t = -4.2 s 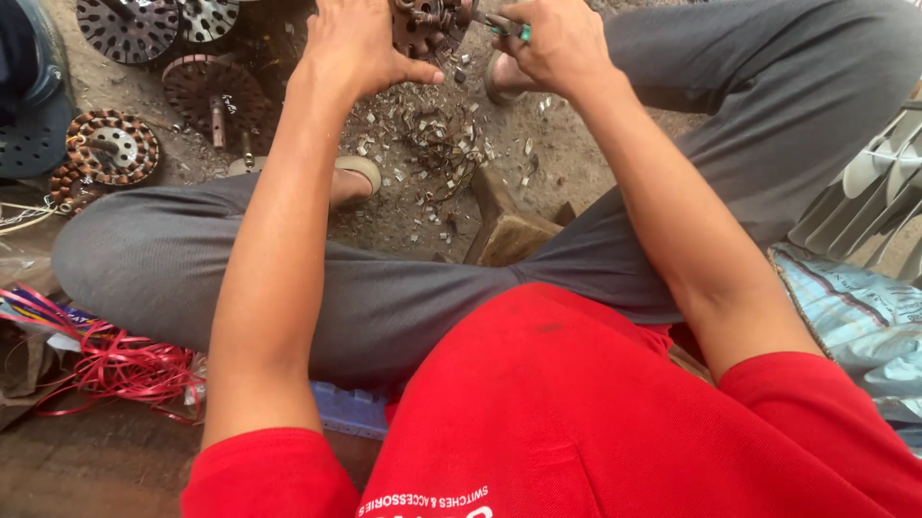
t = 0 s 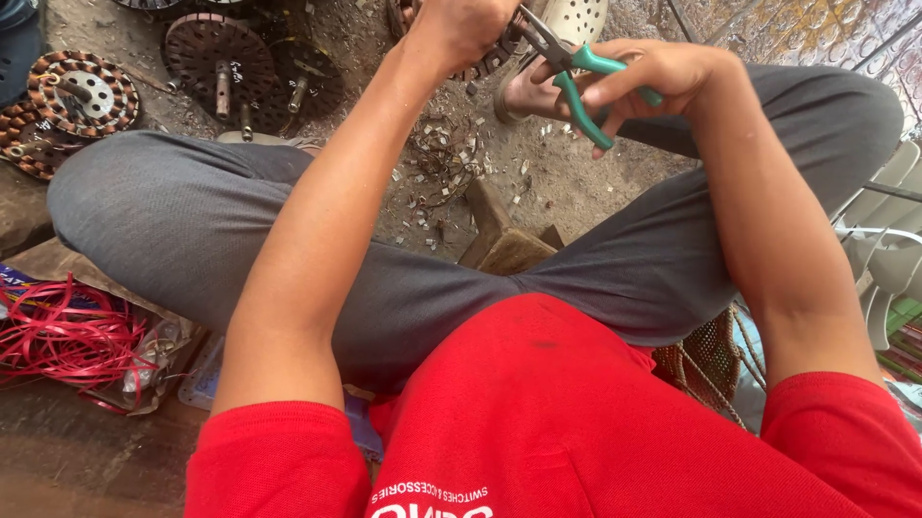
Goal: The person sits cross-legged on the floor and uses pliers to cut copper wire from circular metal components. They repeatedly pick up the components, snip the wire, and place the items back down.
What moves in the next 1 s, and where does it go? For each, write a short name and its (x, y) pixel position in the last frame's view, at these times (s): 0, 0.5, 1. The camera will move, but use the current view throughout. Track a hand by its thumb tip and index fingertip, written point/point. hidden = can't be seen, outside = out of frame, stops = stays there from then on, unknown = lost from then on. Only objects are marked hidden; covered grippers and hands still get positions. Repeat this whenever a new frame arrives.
right hand: (587, 102)/(557, 92) (581, 84)/(580, 48) (569, 100)/(574, 40)

